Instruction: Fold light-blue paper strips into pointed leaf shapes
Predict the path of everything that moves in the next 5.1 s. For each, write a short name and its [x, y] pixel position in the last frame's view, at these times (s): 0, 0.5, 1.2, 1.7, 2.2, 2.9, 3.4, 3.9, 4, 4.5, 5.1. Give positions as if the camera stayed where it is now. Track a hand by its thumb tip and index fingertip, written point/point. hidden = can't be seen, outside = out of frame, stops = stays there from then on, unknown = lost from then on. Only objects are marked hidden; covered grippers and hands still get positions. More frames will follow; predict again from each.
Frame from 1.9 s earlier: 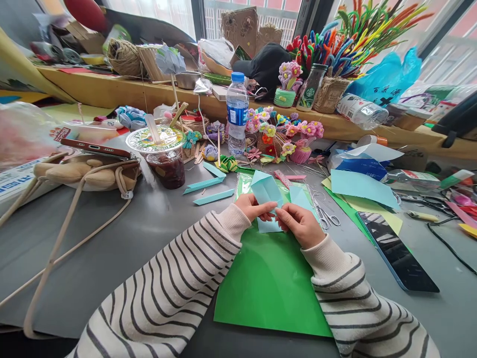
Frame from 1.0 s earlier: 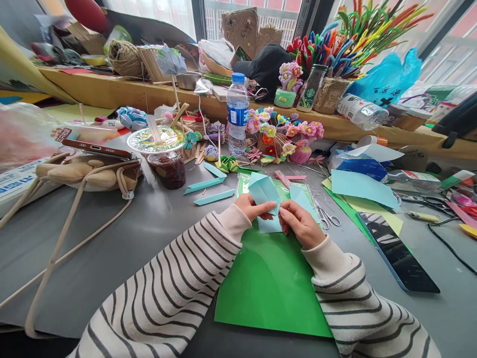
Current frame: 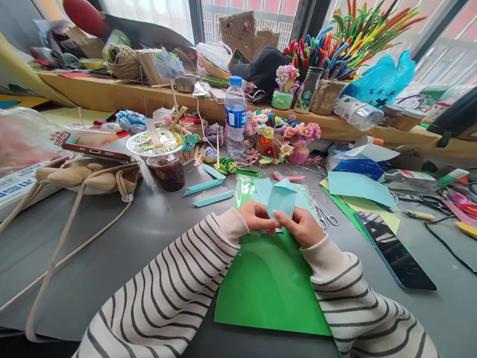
left hand: [283, 224]/[279, 226] [283, 222]/[275, 223] [283, 222]/[278, 222] [281, 218]/[274, 222] [281, 211]/[272, 219] [279, 208]/[270, 216] [271, 221]/[263, 227] [277, 202]/[275, 206] [276, 201]/[276, 203] [271, 192]/[275, 203] [274, 199]/[276, 207]
right hand: [277, 213]/[282, 224] [279, 208]/[287, 224] [278, 210]/[283, 223] [279, 209]/[283, 223] [279, 216]/[281, 226] [285, 212]/[283, 217] [300, 199]/[296, 196] [292, 204]/[291, 201] [291, 205]/[289, 200] [289, 207]/[285, 199] [291, 203]/[284, 203]

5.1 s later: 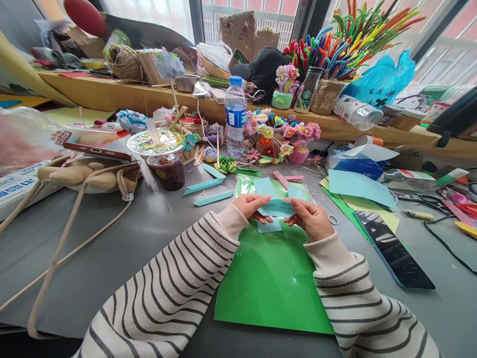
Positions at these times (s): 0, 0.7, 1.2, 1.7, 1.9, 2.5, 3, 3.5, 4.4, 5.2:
left hand: [274, 198]/[275, 206] [278, 204]/[277, 206] [276, 202]/[275, 205] [274, 199]/[274, 205] [275, 201]/[274, 204] [277, 208]/[278, 205] [278, 207]/[277, 206] [277, 207]/[277, 205] [275, 202]/[274, 201] [276, 203]/[276, 205]

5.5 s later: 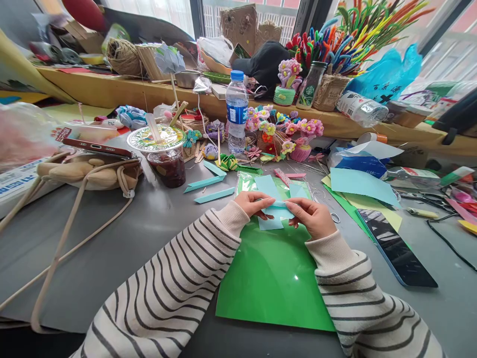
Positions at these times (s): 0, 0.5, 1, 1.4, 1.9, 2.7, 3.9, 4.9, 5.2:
light-blue folded paper: [279, 210] [278, 210] [279, 210] [279, 210] [279, 209] [270, 207] [268, 205] stops
left hand: [278, 201]/[276, 203] [278, 203]/[276, 203] [278, 203]/[275, 203] [278, 202]/[275, 203] [277, 200]/[274, 202] [272, 196]/[266, 189] [278, 205]/[265, 185] [274, 203]/[262, 184] [273, 202]/[262, 184]
right hand: [288, 204]/[285, 204] [287, 205]/[283, 205] [288, 204]/[285, 208] [289, 202]/[286, 208] [290, 201]/[287, 206] [281, 214]/[279, 220] [278, 214]/[276, 220] [282, 212]/[281, 223] [281, 218]/[277, 217]

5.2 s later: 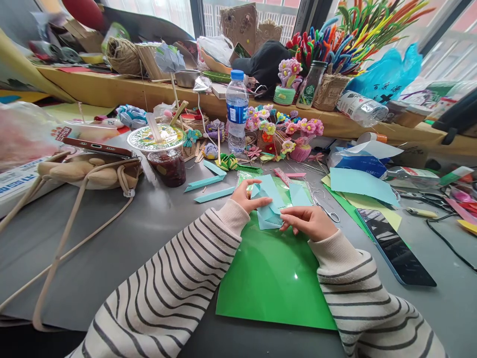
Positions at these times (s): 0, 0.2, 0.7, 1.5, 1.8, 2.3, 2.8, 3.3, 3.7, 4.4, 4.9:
light-blue folded paper: [268, 203] [267, 203] [267, 203] [267, 204] [273, 222] [274, 227] [272, 225] [271, 225] [272, 225] [267, 204] [265, 202]
left hand: [273, 201]/[262, 183] [274, 199]/[261, 182] [274, 198]/[262, 184] [274, 199]/[262, 183] [283, 219]/[276, 189] [284, 223]/[279, 191] [283, 222]/[279, 193] [284, 222]/[279, 194] [285, 224]/[279, 192] [277, 201]/[264, 187] [270, 192]/[258, 182]
right hand: [281, 217]/[277, 216] [282, 215]/[278, 213] [283, 211]/[279, 212] [281, 213]/[281, 223] [285, 205]/[282, 212] [279, 206]/[281, 215] [281, 205]/[282, 214] [276, 208]/[282, 217] [279, 206]/[283, 218] [273, 209]/[280, 224] [277, 207]/[279, 217]

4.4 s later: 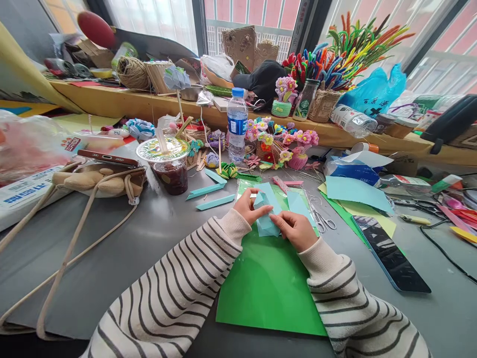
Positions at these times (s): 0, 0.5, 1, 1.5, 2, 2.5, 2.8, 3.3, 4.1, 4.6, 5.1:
light-blue folded paper: [266, 212] [264, 209] [272, 214] [272, 218] [273, 215] [279, 233] [278, 234] [277, 233] [275, 235] stops
left hand: [275, 209]/[263, 195] [268, 200]/[257, 190] [275, 210]/[267, 204] [274, 211]/[272, 211] [273, 208]/[270, 208] [283, 222]/[279, 226] [282, 222]/[277, 225] [282, 223]/[274, 226] [283, 224]/[272, 227] stops
right hand: [272, 217]/[279, 231] [276, 215]/[277, 225] [283, 212]/[283, 214] [283, 212]/[281, 215] [289, 212]/[283, 209] [282, 216]/[282, 219] [279, 215]/[282, 222] [282, 211]/[279, 219] [276, 214]/[280, 221] [281, 213]/[278, 216] [280, 214]/[277, 219]

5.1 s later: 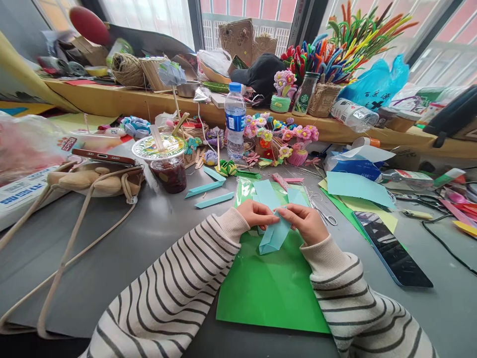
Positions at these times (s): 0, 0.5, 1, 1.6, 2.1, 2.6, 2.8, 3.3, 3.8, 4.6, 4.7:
light-blue folded paper: [274, 233] [274, 232] [284, 216] [280, 210] [279, 207] [278, 207] stops
left hand: [283, 220]/[273, 226] [282, 221]/[273, 226] [278, 214]/[275, 213] [274, 201]/[272, 201] [273, 202]/[270, 198] [273, 203]/[271, 196] [274, 204]/[272, 195] [271, 199]/[270, 197] [273, 201]/[268, 194] [270, 200]/[264, 191] [270, 200]/[264, 190]
right hand: [280, 211]/[277, 215] [280, 210]/[277, 213] [294, 199]/[292, 203] [294, 200]/[293, 206] [294, 201]/[290, 206] [295, 203]/[290, 200] stops

